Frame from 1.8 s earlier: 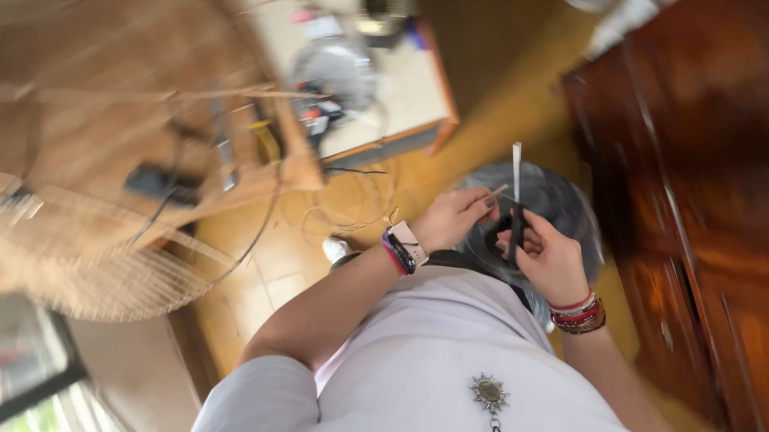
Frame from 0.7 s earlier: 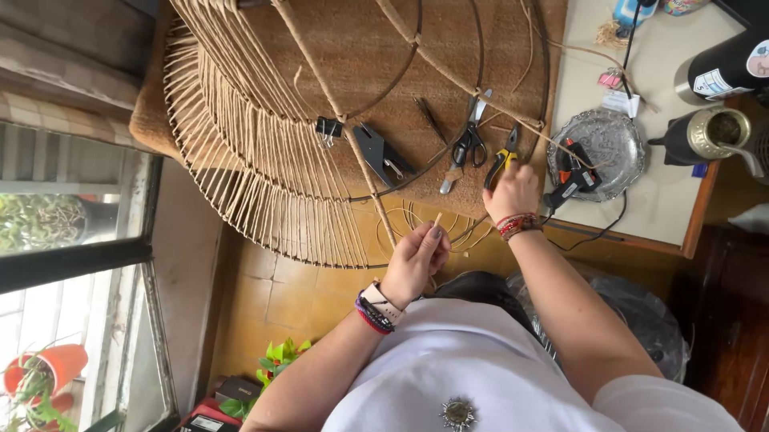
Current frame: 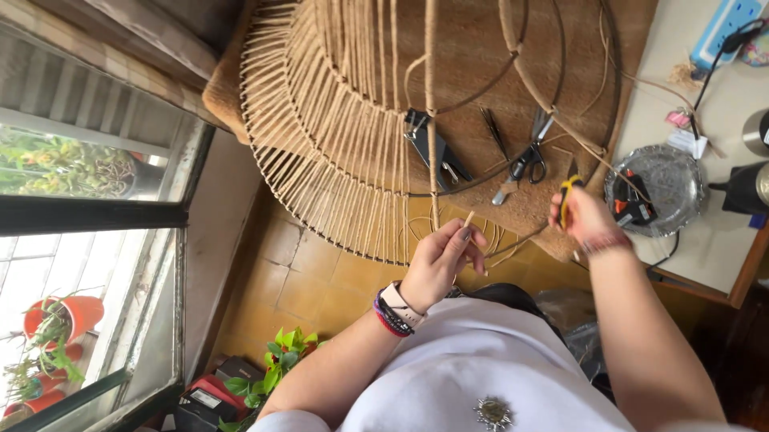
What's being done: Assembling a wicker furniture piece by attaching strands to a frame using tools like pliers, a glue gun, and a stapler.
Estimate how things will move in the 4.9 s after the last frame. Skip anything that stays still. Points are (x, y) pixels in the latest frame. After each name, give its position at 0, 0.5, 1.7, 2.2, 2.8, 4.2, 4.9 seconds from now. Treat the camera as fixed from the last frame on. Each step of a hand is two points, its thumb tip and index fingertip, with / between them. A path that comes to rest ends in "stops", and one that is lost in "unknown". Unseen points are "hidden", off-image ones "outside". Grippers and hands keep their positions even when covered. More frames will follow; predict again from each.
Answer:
yellow and black pliers: (570, 188) (530, 250) (578, 229) (589, 208) (591, 181) (518, 159) (543, 166)
long tan wicker strand: (467, 221) (459, 250) (642, 250) (746, 246) (734, 223) outside outside
left hand: (468, 229)/(488, 242) (465, 249)/(481, 259) (574, 249)/(591, 261) (629, 232)/(631, 237) (628, 215)/(634, 207) outside outside
right hand: (557, 190)/(552, 196) (562, 273)/(533, 235) (646, 241)/(621, 218) (659, 221)/(641, 195) (664, 194)/(640, 180) (477, 138)/(462, 128) (425, 45)/(428, 46)

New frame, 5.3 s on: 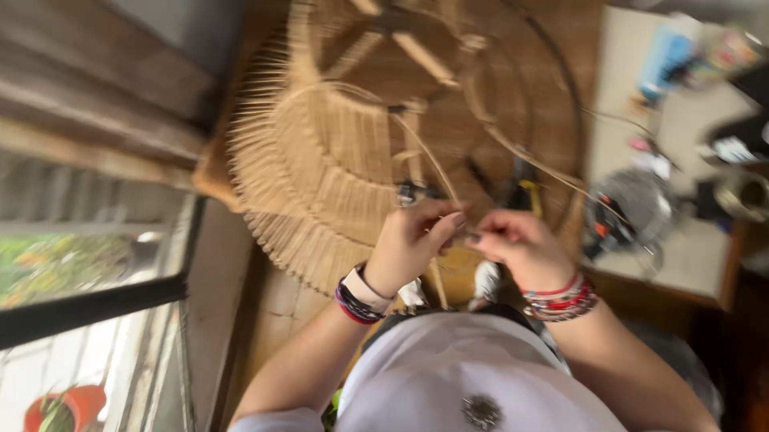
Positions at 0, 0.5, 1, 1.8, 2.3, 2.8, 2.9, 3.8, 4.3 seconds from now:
black and orange glue gun: (610, 226) (620, 226) (637, 222) (695, 245) (718, 241) (689, 233) (683, 231) (662, 217) (633, 227)
long tan wicker strand: (449, 192) (513, 219) (526, 211) (513, 266) (513, 266) (513, 266) (513, 266) (513, 266) (506, 269)
left hand: (461, 218)/(466, 208) (555, 245)/(558, 254) (562, 228)/(566, 238) (588, 219)/(587, 213) (576, 230)/(581, 233) (570, 223)/(592, 209) (580, 224)/(601, 213) (534, 221)/(533, 205) (472, 281)/(484, 272)
right hand: (472, 240)/(470, 238) (583, 248)/(594, 250) (608, 238)/(622, 238) (687, 266)/(687, 252) (733, 236)/(712, 240) (705, 226)/(684, 235) (698, 224)/(679, 232) (674, 209)/(665, 213) (638, 242)/(644, 238)

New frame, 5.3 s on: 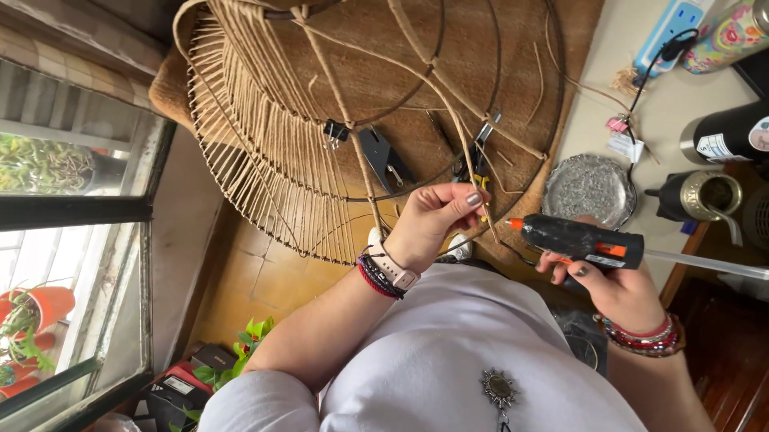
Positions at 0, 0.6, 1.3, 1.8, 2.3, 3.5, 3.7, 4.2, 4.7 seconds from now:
black and orange glue gun: (579, 242) (577, 244) (577, 242) (577, 248) (585, 242) (582, 207) stops
long tan wicker strand: (483, 210) (501, 210) (501, 209) (503, 208) (518, 203) (421, 188) (385, 186) (357, 197) (342, 197)
left hand: (477, 198)/(485, 202) (483, 196)/(491, 200) (484, 193)/(492, 197) (484, 192)/(489, 200) (492, 191)/(496, 200) (437, 208)/(436, 200) (409, 207)/(408, 201) (295, 72)/(302, 76) (298, 79)/(292, 85)
right hand: (571, 266)/(554, 253) (572, 257)/(566, 272) (574, 255)/(568, 272) (571, 259)/(571, 281) (579, 259)/(567, 274) (440, 215)/(436, 216) (414, 215)/(411, 213) (391, 221)/(387, 220) (383, 216)/(380, 215)

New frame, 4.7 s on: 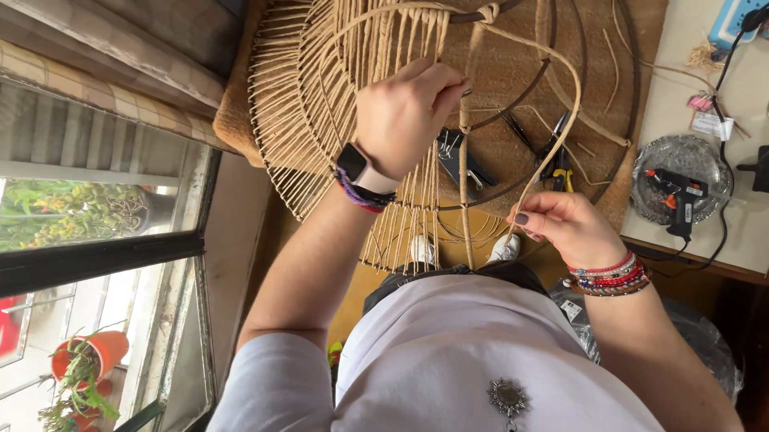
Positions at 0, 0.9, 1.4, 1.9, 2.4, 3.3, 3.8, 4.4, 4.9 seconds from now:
long tan wicker strand: (521, 202) (485, 131) (477, 128) (477, 129) (477, 128) (479, 127) (484, 141) stops
short tan wicker strand end: (469, 86) (443, 150) (460, 148) (463, 145) (466, 143) (469, 145) (473, 152) stops
left hand: (467, 81)/(453, 89) (433, 154)/(436, 149) (460, 155)/(448, 124) (464, 151)/(461, 134) (461, 148)/(460, 136) (459, 152)/(463, 143) (462, 157)/(466, 148) (465, 158)/(467, 152) (468, 160)/(470, 154)
right hand: (516, 219)/(512, 218) (483, 132)/(483, 130) (483, 117)/(488, 119) (481, 116)/(486, 117) (480, 116)/(487, 119) (484, 125)/(483, 124) (481, 150)/(484, 146) (483, 145)/(490, 147) (484, 147)/(490, 150)

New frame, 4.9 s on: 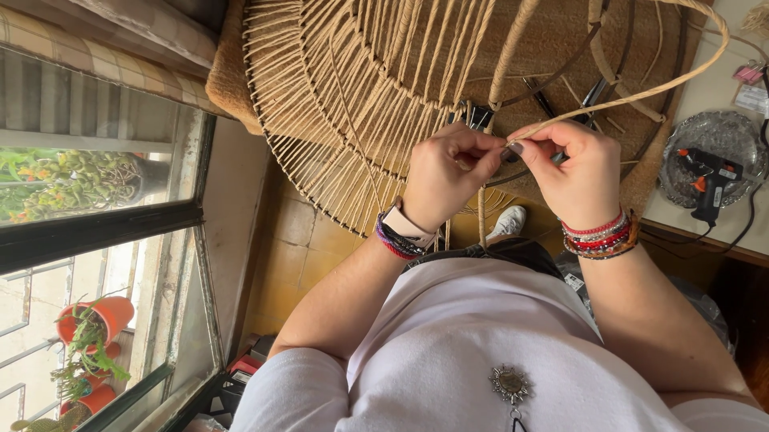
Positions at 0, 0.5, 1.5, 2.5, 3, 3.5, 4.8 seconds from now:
yellow and black pliers: hidden hidden (597, 163) (526, 178) (529, 180) (527, 184) (528, 169)
long tan wicker strand: (524, 134) (540, 132) (558, 137) (572, 130) (572, 133) (547, 143) (563, 133)
short tan wicker strand end: (506, 144) (514, 143) (512, 150) (520, 147) (523, 148) (511, 157) (518, 145)
left hand: (499, 154)/(501, 147) (506, 153)/(506, 147) (513, 155)/(520, 149) (518, 151)/(521, 147) (522, 146)/(524, 145) (503, 159)/(493, 167) (513, 148)/(520, 143)
right hand: (517, 138)/(523, 141) (533, 138)/(525, 137) (584, 172)/(585, 178) (535, 191)/(528, 169) (538, 193)/(532, 173) (533, 200)/(531, 178) (539, 184)/(535, 161)

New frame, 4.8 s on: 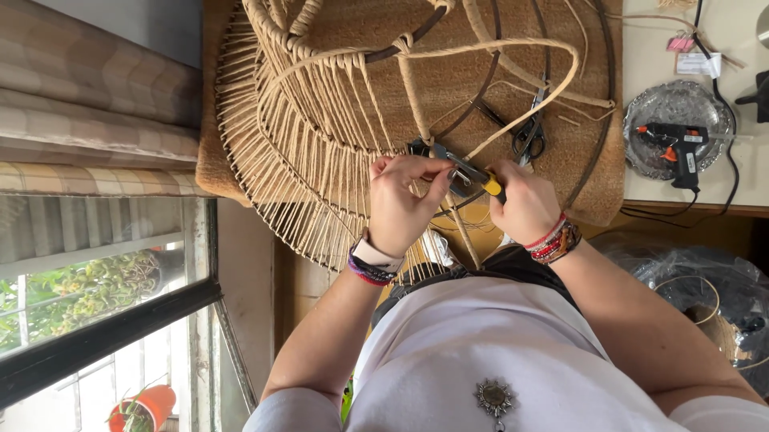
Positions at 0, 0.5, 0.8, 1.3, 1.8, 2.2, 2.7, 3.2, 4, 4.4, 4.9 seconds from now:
yellow and black pliers: (485, 181) (486, 185) (504, 179) (504, 195) (510, 192) (521, 199) (527, 195) (576, 156) (568, 144) stops
black stapler: (457, 178) (457, 178) (457, 178) (457, 178) (457, 178) (457, 178) (457, 178) (457, 178) (465, 178) (554, 243) (475, 173)
long tan wicker strand: (475, 152) (474, 157) (472, 160) (473, 159) (478, 160) (498, 170) (491, 173) (455, 188) (455, 188) (457, 189) (470, 158)
short tan wicker strand end: (454, 167) (453, 170) (455, 166) (455, 166) (462, 168) (449, 176) (432, 185) (416, 194) (416, 194) (436, 196) (446, 163)
left hand: (447, 172)/(451, 167) (445, 173)/(449, 170) (444, 170)/(452, 166) (445, 172)/(453, 166) (457, 170)/(459, 168) (469, 174)/(466, 182) (465, 174)/(447, 198) (493, 220)/(492, 219) (400, 218)/(393, 211) (431, 194)/(438, 190) (441, 166)/(444, 163)
right hand: (500, 193)/(489, 173) (501, 198)/(495, 178) (511, 196)/(505, 170) (513, 212)/(509, 190) (527, 204)/(524, 182) (540, 211)/(535, 183) (537, 215)/(535, 179) (560, 180)/(584, 172) (470, 217)/(491, 212) (579, 276)/(571, 262) (484, 203)/(498, 188)

